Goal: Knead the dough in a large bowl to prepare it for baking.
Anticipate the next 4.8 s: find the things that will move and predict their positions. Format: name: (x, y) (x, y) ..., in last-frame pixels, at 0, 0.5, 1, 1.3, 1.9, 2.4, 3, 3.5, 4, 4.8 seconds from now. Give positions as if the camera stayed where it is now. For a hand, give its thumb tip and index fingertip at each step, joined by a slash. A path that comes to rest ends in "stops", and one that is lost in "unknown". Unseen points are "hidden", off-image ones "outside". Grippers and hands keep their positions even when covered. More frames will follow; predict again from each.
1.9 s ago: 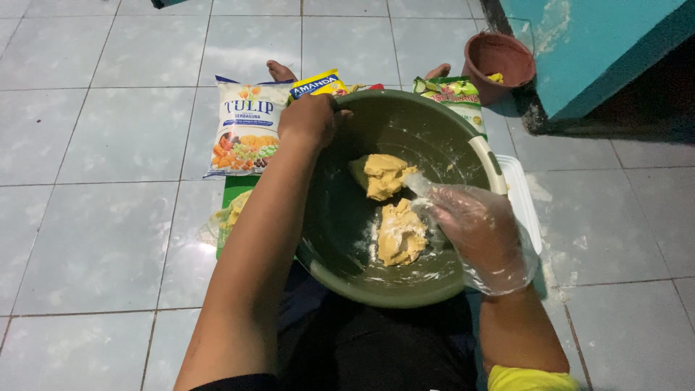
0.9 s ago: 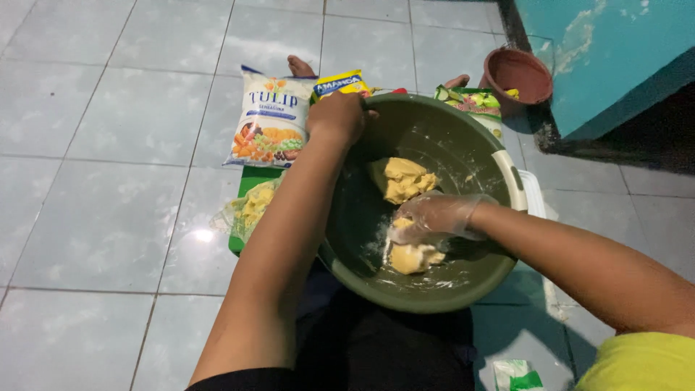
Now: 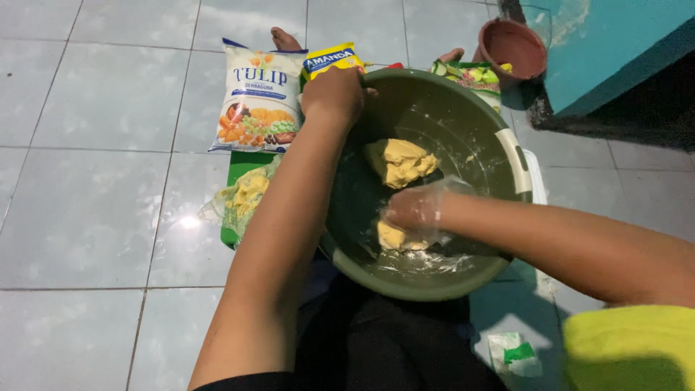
lump of yellow dough: (402, 231) (415, 228) (425, 233) (428, 229) (406, 239) (410, 245) (409, 251) (419, 233) (397, 241) (416, 243)
left hand: (373, 91)/(351, 85) (361, 97)/(353, 83) (368, 91)/(358, 83) (360, 99)/(354, 81) (377, 95)/(356, 89) (380, 107)/(355, 97) (380, 100)/(349, 94) (378, 93)/(352, 89) (364, 98)/(356, 87) (367, 93)/(357, 86)
right hand: (405, 240)/(409, 230) (370, 219)/(382, 209) (402, 202)/(420, 223) (454, 234)/(462, 250) (414, 239)/(415, 230) (384, 247)/(407, 244) (412, 274)/(400, 235) (444, 240)/(451, 237) (396, 224)/(400, 222) (420, 253)/(422, 234)

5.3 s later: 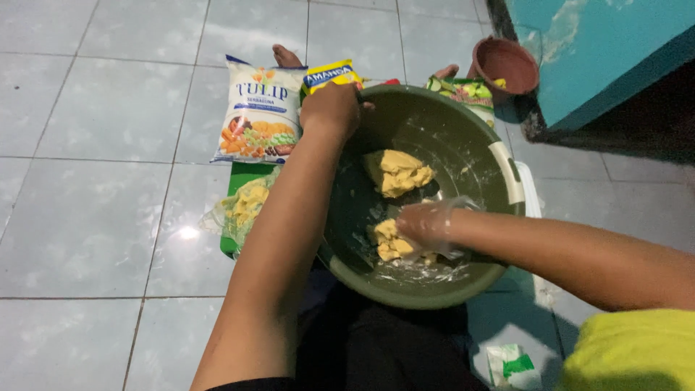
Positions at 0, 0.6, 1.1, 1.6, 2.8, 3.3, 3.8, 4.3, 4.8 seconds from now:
lump of yellow dough: (396, 240) (398, 230) (412, 240) (408, 237) (422, 236) (383, 240) (372, 222) (362, 242) (386, 251)
left hand: (355, 110)/(349, 94) (362, 107)/(353, 98) (372, 101)/(354, 97) (359, 108)/(349, 95) (354, 107)/(347, 95) (362, 103)/(347, 97) (362, 111)/(351, 102) stops
right hand: (395, 261)/(415, 256) (366, 223)/(379, 208) (387, 223)/(405, 239) (434, 271)/(416, 222) (435, 252)/(435, 227) (411, 261)/(412, 247) (390, 236)/(391, 227) (371, 255)/(368, 233) (401, 256)/(393, 240)

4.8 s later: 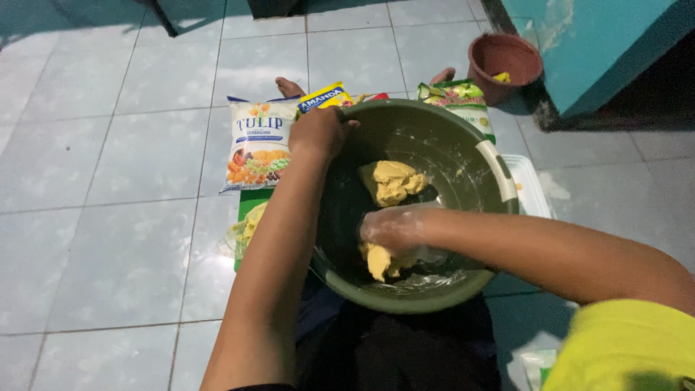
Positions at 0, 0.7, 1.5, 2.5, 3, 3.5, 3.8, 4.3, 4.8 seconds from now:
lump of yellow dough: (383, 257) (399, 251) (393, 238) (373, 254) (379, 237) (380, 235) (396, 231) (387, 236) (397, 243)
right hand: (398, 260)/(390, 246) (385, 248)/(392, 238) (411, 227)/(437, 221) (376, 279)/(385, 248) (378, 234)/(390, 234) (396, 260)/(381, 232) (421, 225)/(399, 209) (411, 252)/(427, 254) (356, 218)/(373, 217)

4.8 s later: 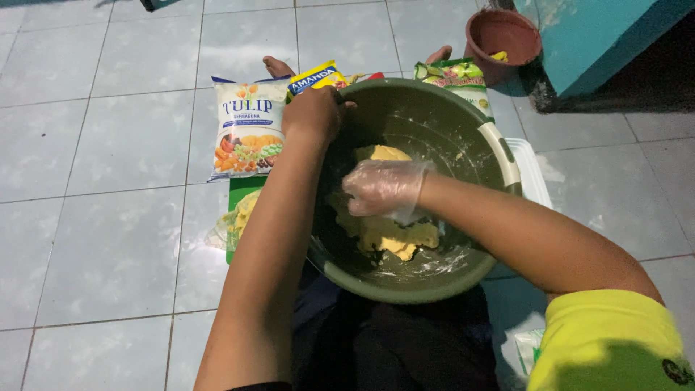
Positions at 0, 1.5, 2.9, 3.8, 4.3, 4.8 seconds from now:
lump of yellow dough: (391, 232) (387, 238) (393, 240) (410, 236) (409, 226) (398, 235)
left hand: (345, 107)/(331, 101) (351, 105)/(329, 103) (355, 104)/(332, 104) (343, 104)/(332, 98) (355, 102)/(332, 99) (357, 100)/(334, 98)
right hand: (348, 207)/(366, 207) (385, 248)/(386, 236) (423, 237)/(407, 228) (420, 248)/(420, 229) (435, 244)/(444, 238) (392, 226)/(383, 220)

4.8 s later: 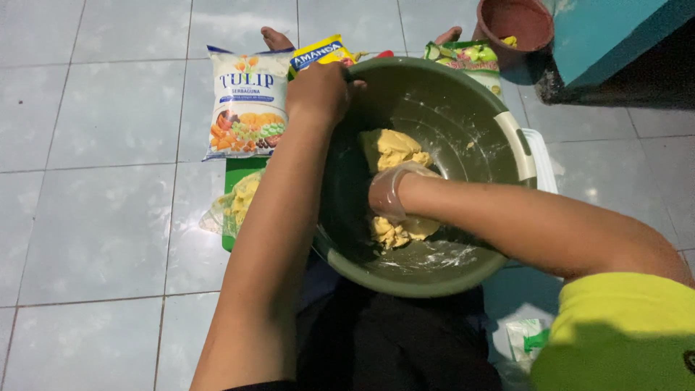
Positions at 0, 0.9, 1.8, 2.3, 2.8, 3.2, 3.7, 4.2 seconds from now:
lump of yellow dough: (400, 226) (414, 214) (420, 223) (432, 223) (438, 222) (426, 227) (398, 230) (428, 234)
left hand: (363, 82)/(338, 78) (344, 86)/(336, 75) (350, 86)/(338, 77) (343, 89)/(336, 75) (358, 83)/(340, 74) (366, 84)/(342, 75) stops
right hand: (395, 217)/(385, 210) (435, 208)/(438, 205) (386, 219)/(428, 216) (439, 235)/(425, 208) (442, 239)/(433, 186) (408, 202)/(420, 205) (375, 217)/(385, 224) (397, 231)/(410, 221)

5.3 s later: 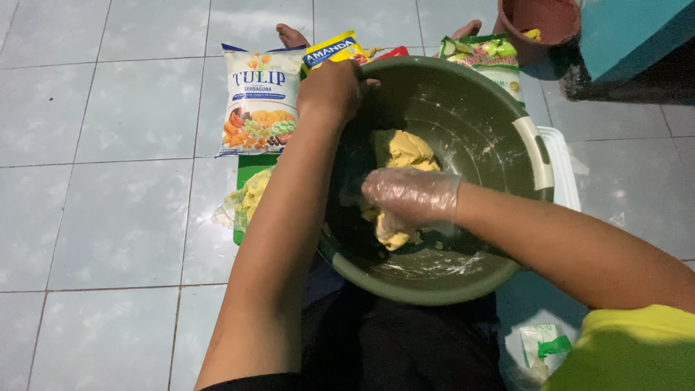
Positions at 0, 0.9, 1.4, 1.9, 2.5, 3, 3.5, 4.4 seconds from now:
large green plastic bowl: (432, 181) (422, 192) stops
lump of yellow dough: (393, 224) (397, 230) (384, 245) (375, 285) stops
clear plastic bag of margarine: (251, 195) (251, 195) (258, 215) (206, 237) (253, 250) (269, 260) (228, 255) (228, 228)
small pinch of yellow margarine: hidden hidden hidden hidden (264, 218) (283, 189) (305, 156) (312, 133)
left hand: (377, 82)/(352, 78) (212, 99)/(220, 114) (207, 213)/(220, 216) (153, 207)/(181, 213) (184, 241)/(220, 231) (206, 240)/(237, 230) (182, 257)/(183, 216) (161, 211)/(195, 210)
right hand: (388, 238)/(390, 217) (383, 230)/(374, 203) (375, 235)/(368, 201) (348, 203)/(338, 176) (269, 226)/(259, 190) (282, 216)/(273, 202) (296, 178)/(295, 175) (305, 141)/(307, 134)

